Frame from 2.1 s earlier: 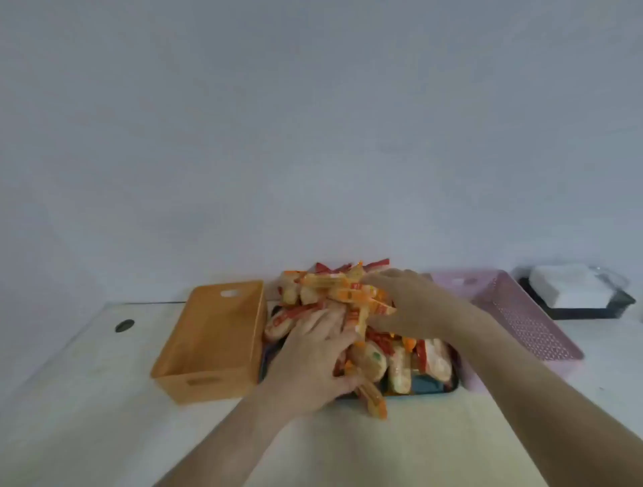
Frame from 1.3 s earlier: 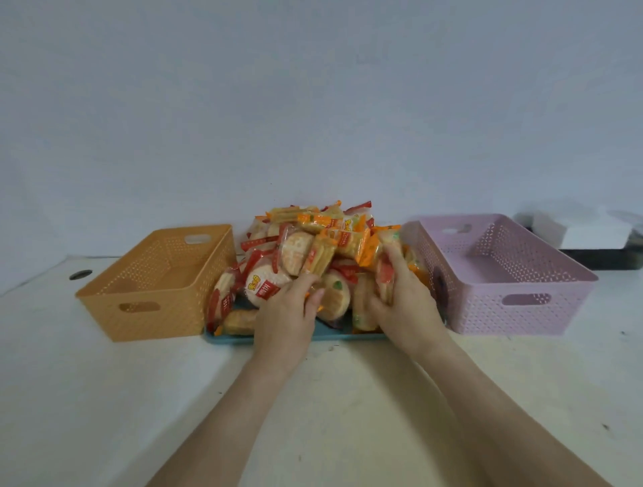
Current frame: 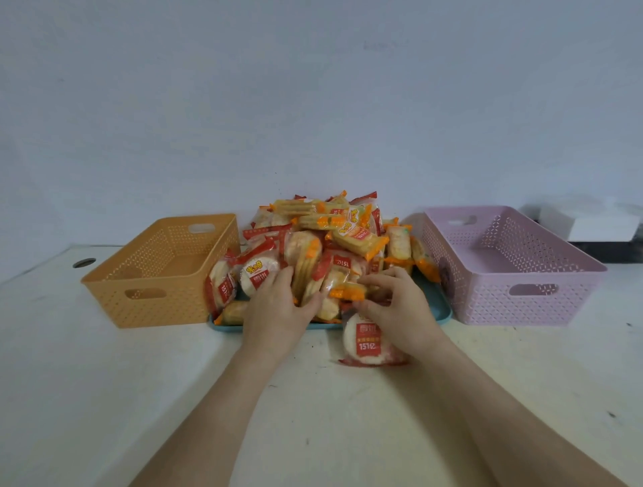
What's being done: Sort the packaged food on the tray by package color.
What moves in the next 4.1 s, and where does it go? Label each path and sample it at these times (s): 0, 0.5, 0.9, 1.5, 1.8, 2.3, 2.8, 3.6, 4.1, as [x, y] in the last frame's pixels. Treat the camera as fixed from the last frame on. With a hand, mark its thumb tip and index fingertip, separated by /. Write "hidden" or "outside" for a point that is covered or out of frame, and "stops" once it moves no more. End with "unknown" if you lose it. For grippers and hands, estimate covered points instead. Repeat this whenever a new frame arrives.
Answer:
red round cracker packet: [370, 339] [370, 339] [383, 379] [366, 399] [341, 318] [338, 279] hidden hidden hidden
orange cracker packet: [306, 266] [296, 271] [326, 319] [311, 294] [297, 275] [311, 291] [328, 296] [379, 367] [379, 367]
bunch of red cracker packets: hidden hidden hidden hidden hidden hidden hidden [287, 233] [178, 268]
left hand: [323, 287]/[299, 269] [315, 274]/[302, 283] [353, 333]/[310, 275] [325, 272]/[310, 287] [269, 237]/[266, 251] [322, 266]/[280, 243] [348, 320]/[324, 238] [287, 227]/[262, 203] [225, 248]/[226, 202]
right hand: [355, 299]/[358, 277] [383, 258]/[372, 260] [369, 355]/[361, 262] [351, 377]/[321, 263] [343, 291]/[378, 210] [371, 262]/[361, 241] [346, 292]/[351, 264] [293, 188]/[281, 179] [272, 289]/[267, 229]

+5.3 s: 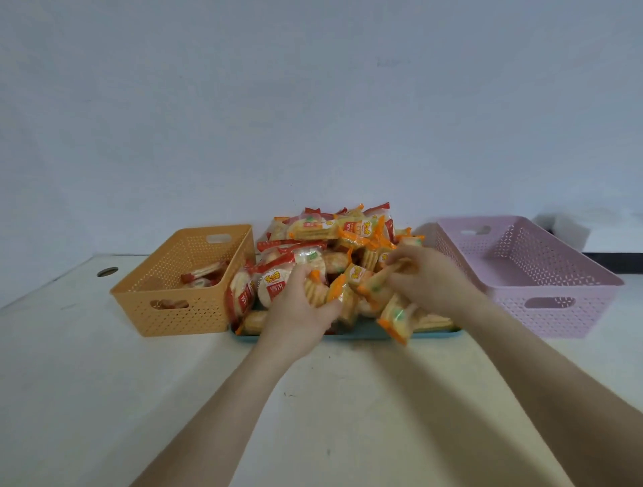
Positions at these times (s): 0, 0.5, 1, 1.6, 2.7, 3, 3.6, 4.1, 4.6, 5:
bunch of orange cracker packets: [352, 291] [381, 288] [457, 180] [518, 261] [518, 261] [518, 261] [518, 261] [518, 261] [518, 261] hidden
bunch of orange cracker packets: hidden hidden hidden hidden [387, 244] [405, 258] [402, 260] [413, 245] [498, 190] [540, 242]
left hand: [342, 295]/[327, 276] [398, 275]/[375, 253] [456, 175]/[430, 149] [495, 223]/[503, 187] [380, 280]/[387, 233] [400, 279]/[381, 239] [382, 245]/[372, 236] [399, 269]/[393, 228] [469, 232]/[469, 216] [453, 225]/[468, 206]
right hand: [386, 277]/[382, 265] [382, 266]/[384, 262] [464, 142]/[491, 121] [510, 220]/[524, 186] [379, 272]/[389, 248] [406, 252]/[408, 234] [415, 258]/[404, 257] [411, 236]/[401, 235] [476, 206]/[499, 152] [527, 209]/[524, 168]

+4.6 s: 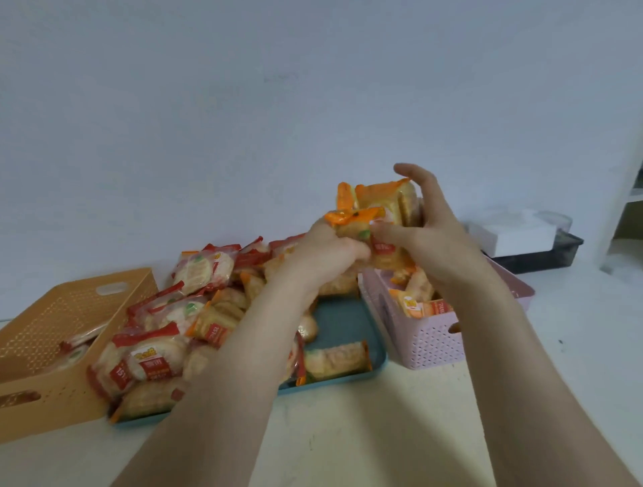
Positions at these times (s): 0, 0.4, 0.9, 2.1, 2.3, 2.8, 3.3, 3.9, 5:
bunch of orange cracker packets: [377, 219] [426, 276] [426, 276] [426, 276] [426, 276] hidden hidden hidden hidden
bunch of orange cracker packets: hidden hidden [289, 307] [288, 269] [321, 244] [421, 280] stops
bunch of red cracker packets: hidden hidden hidden hidden hidden hidden [282, 369] [223, 356] [186, 324]
left hand: [371, 259]/[371, 241] [356, 252]/[370, 229] [301, 337]/[301, 298] [295, 267]/[287, 226] [332, 253]/[320, 186] [368, 279]/[388, 210] [274, 389]/[280, 344] [189, 384]/[213, 345] [151, 373]/[155, 323]
right hand: [371, 231]/[387, 171] [427, 227]/[420, 182] [336, 391]/[325, 343] [299, 262]/[293, 268] [334, 217]/[335, 222] [389, 214]/[391, 186] [278, 407]/[271, 348] [228, 369]/[239, 358] [174, 324]/[198, 303]

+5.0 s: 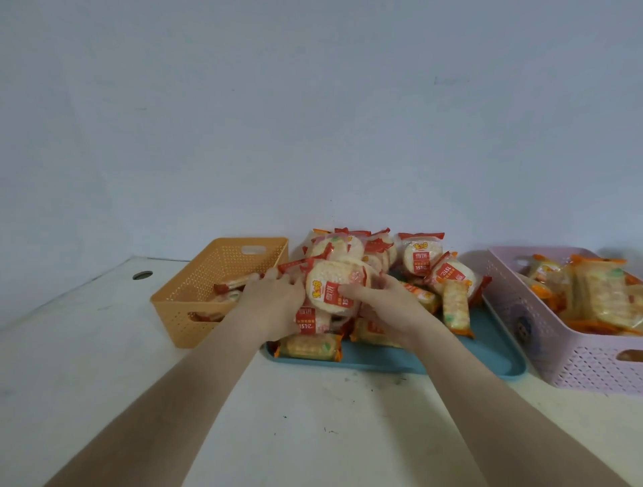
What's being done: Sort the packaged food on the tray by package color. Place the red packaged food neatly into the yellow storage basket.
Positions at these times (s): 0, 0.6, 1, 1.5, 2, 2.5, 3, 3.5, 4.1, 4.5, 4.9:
yellow storage basket: [219, 289] [219, 289] [219, 289] [223, 281] [281, 249] [375, 355] stops
bunch of red cracker packets: [327, 291] [322, 275] [250, 226] [228, 283] [288, 269] [380, 366] hidden hidden hidden hidden hidden
red round cracker packet: hidden hidden hidden hidden hidden [368, 383] [329, 354] [340, 377] [341, 369] [352, 390] [343, 388]
red round cracker packet: hidden hidden hidden hidden hidden [420, 365] [399, 356] [390, 381] [388, 370] [397, 375] [397, 388]
left hand: [297, 325]/[300, 284] [290, 258]/[309, 239] [223, 208]/[238, 188] [159, 281]/[165, 292] [196, 266]/[212, 271] [312, 320]/[326, 303] [328, 345]/[328, 332] [339, 389]/[324, 375] [338, 368]/[320, 349] [353, 381]/[373, 357] [335, 385]/[347, 363]
right hand: [337, 287]/[345, 274] [330, 274]/[331, 255] [260, 207]/[276, 198] [285, 351]/[288, 316] [361, 238]/[340, 256] [441, 302]/[427, 284] [410, 345]/[392, 337] [406, 371]/[396, 372] [399, 364]/[364, 347] [391, 360]/[379, 352] [412, 382]/[387, 389]

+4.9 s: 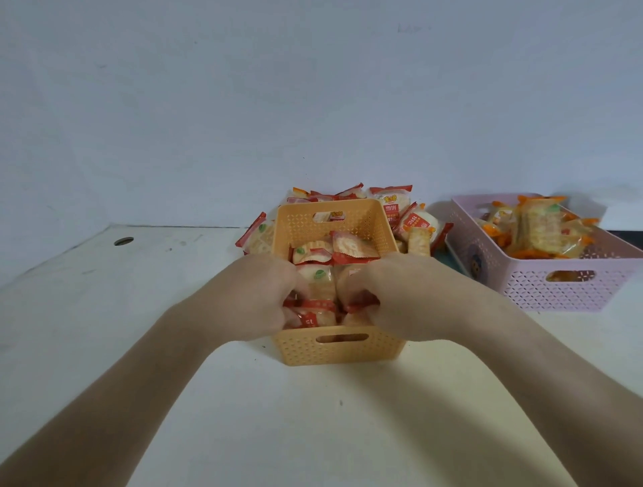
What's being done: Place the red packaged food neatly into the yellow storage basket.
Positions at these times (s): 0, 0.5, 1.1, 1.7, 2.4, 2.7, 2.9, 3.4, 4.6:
red round cracker packet: [356, 309] [353, 318] [374, 317] stops
red round cracker packet: [315, 281] [315, 281] [315, 291] [320, 291] [319, 315] [305, 308] stops
red round cracker packet: [354, 276] [354, 276] [361, 289] [358, 293] [353, 300] [374, 301] stops
red round cracker packet: hidden [311, 253] [311, 253] [311, 253] [311, 253] [318, 280] [316, 281] [310, 282] [315, 289]
red round cracker packet: [354, 247] [354, 247] [354, 247] [354, 247] [354, 247] [347, 252] [345, 256] [346, 266] [353, 289]
left hand: [304, 313]/[316, 296] [327, 319]/[317, 330] [320, 297]/[315, 266] [314, 282]/[311, 274] [343, 305]/[312, 322] [338, 257]/[328, 278] [331, 284]/[323, 258] [333, 275]/[317, 251] [335, 275]/[299, 296]
right hand: [368, 302]/[348, 311] [342, 313]/[346, 318] [359, 265]/[343, 242] [368, 283]/[343, 276] [354, 293]/[343, 301] [345, 266]/[343, 265] [348, 255]/[338, 243] [348, 233]/[350, 234] [347, 287]/[351, 296]

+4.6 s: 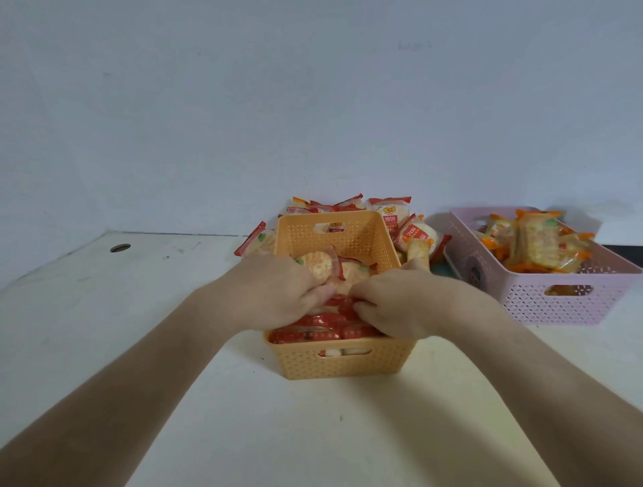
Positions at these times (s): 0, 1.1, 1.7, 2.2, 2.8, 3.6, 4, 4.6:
red round cracker packet: [354, 301] [373, 305] [373, 305] [373, 305] hidden hidden hidden hidden
red round cracker packet: [320, 266] [316, 279] [310, 261] [316, 289] [327, 295] [312, 299] stops
red round cracker packet: [356, 273] [350, 283] [368, 260] [362, 284] [350, 295] [369, 309] stops
bunch of red and orange packets: hidden hidden [303, 204] [303, 204] [303, 204] [303, 204] [308, 203] [312, 194]
bunch of red cracker packets: [390, 214] [390, 214] [390, 214] [390, 214] [390, 214] [386, 209] [362, 216] [341, 206]
left hand: [336, 287]/[300, 308] [325, 265]/[325, 254] [317, 240]/[321, 229] [312, 280]/[319, 284] [336, 293]/[338, 281] [285, 210]/[272, 203] [308, 235]/[302, 208] [319, 226]/[316, 206]
right hand: [348, 299]/[352, 308] [337, 290]/[331, 263] [351, 255]/[358, 217] [358, 275]/[343, 275] [344, 292]/[338, 290] [384, 214]/[408, 198] [365, 223]/[372, 220] [326, 222]/[336, 198]

